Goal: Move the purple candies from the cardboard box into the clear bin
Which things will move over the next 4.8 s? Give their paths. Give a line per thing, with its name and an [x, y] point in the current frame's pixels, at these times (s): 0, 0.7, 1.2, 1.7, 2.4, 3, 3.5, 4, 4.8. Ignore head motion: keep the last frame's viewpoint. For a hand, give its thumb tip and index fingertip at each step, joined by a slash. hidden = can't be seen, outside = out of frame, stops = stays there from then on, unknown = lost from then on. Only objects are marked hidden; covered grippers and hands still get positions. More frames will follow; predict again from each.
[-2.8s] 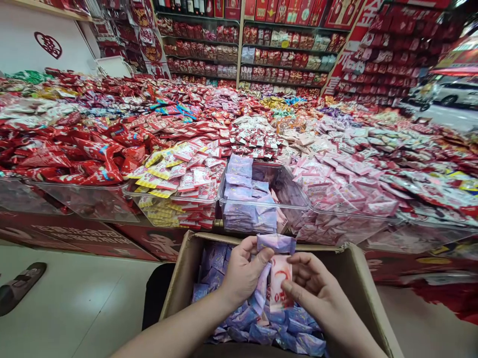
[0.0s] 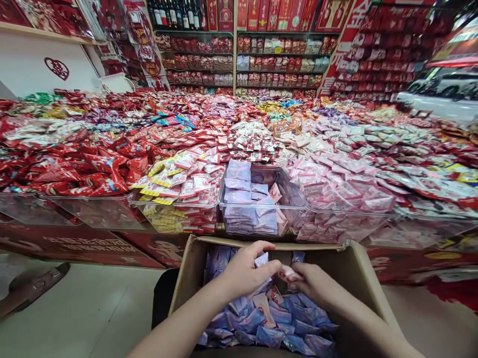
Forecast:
handful of purple candy packets: [261, 264] [262, 281] [265, 273] [264, 270] [259, 270] [248, 248] [260, 267] [261, 278] [263, 283]
pink candy packet: hidden [285, 263] [275, 169] [273, 193] stops
pink candy packet: hidden hidden hidden hidden [263, 300] [271, 292] [283, 268] [290, 255] [287, 268]
left hand: [281, 266]/[278, 249] [285, 260]/[287, 265] [279, 255]/[279, 254] [279, 267]/[282, 264] [267, 251]/[271, 246] [254, 237]/[256, 229] [281, 269]/[282, 272] [277, 252]/[283, 271] [274, 250]/[285, 264]

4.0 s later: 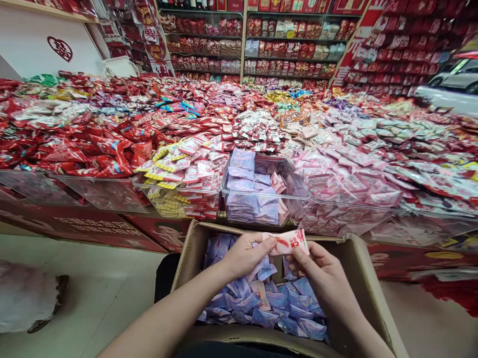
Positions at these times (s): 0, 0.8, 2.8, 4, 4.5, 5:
handful of purple candy packets: [259, 263] [260, 267] [268, 268] [252, 240] [253, 244] [259, 256]
pink candy packet: [288, 243] [285, 255] hidden [277, 182] stops
pink candy packet: hidden hidden hidden hidden [272, 263] [284, 245]
left hand: [276, 239]/[281, 257] [273, 237]/[283, 251] [280, 270]/[288, 270] [260, 237]/[269, 234] [266, 243]/[272, 237] [279, 248]/[282, 257]

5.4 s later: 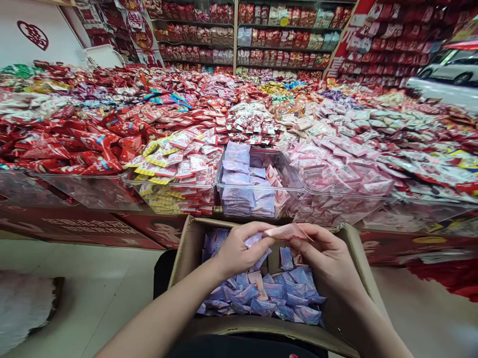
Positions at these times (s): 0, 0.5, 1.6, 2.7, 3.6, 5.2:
handful of purple candy packets: [257, 249] [261, 254] [262, 253] [259, 253] [251, 231] hidden
pink candy packet: [287, 232] [276, 235] [289, 171] hidden [271, 177] hidden
left hand: [274, 240]/[277, 233] [277, 237]/[282, 233] [279, 256]/[282, 259] [275, 256]/[280, 256] [252, 218]/[250, 202] [266, 240]/[270, 239]
right hand: [294, 241]/[292, 232] [299, 244]/[293, 230] [296, 166]/[297, 169] [263, 187]/[258, 185] [260, 229]/[262, 236] [251, 159]/[255, 158]

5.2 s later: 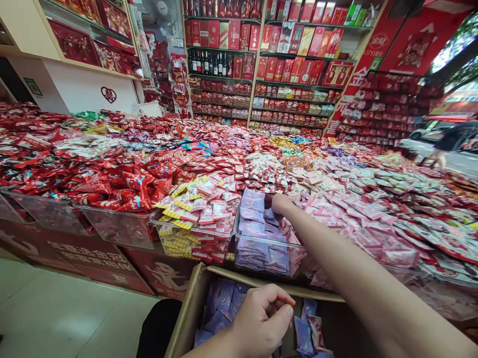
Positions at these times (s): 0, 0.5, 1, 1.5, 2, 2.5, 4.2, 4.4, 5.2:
handful of purple candy packets: hidden [259, 319] [279, 299] [301, 304] [284, 220] hidden hidden hidden hidden
left hand: [290, 307]/[294, 306] [266, 268]/[268, 267] [283, 281]/[275, 269] [292, 308]/[302, 296] [285, 313]/[299, 298] [288, 321]/[304, 309] [300, 336]/[307, 333] [301, 345]/[309, 342] outside
right hand: [268, 205]/[272, 204] [268, 218]/[272, 222] [288, 304]/[284, 300] [309, 305]/[300, 289] [294, 220]/[285, 215] [280, 224]/[276, 218] unknown

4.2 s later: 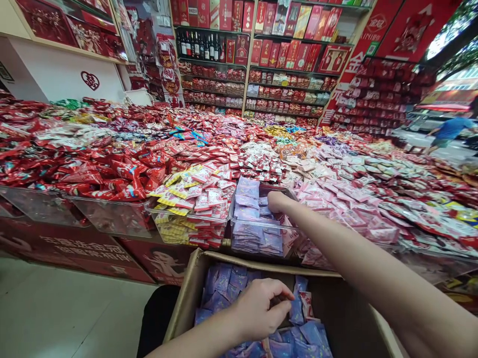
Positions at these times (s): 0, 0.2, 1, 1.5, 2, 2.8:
purple candy packet: hidden hidden hidden [269, 295] [264, 285] [297, 279]
pink candy packet: [265, 338] [265, 338] [265, 338] [265, 338] [285, 312] [279, 313]
left hand: [290, 306]/[296, 304] [291, 314]/[298, 311] outside/[259, 345] [272, 304]/[271, 296] [277, 290]/[274, 289] [289, 324]/[291, 289]

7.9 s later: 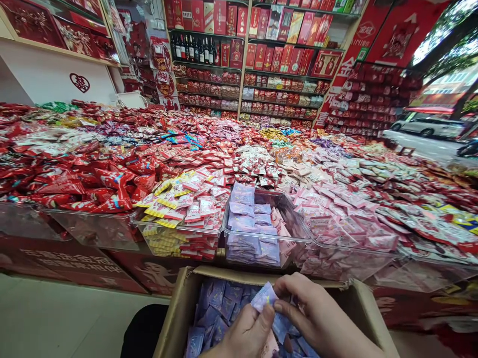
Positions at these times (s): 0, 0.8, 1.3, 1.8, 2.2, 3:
purple candy packet: [265, 298] [263, 219] [265, 228] [266, 229] [265, 224] [263, 224]
pink candy packet: [269, 346] [269, 345] [258, 347] [258, 352] stops
left hand: [271, 307]/[289, 320] [281, 316]/[285, 323] [278, 300]/[279, 312] [280, 308]/[279, 315] [280, 309]/[280, 316] [276, 313]/[279, 318]
right hand: [281, 303]/[279, 308] [267, 217]/[261, 216] [265, 229]/[262, 224] [268, 230]/[264, 229] [272, 225]/[267, 223] [267, 223]/[263, 219]

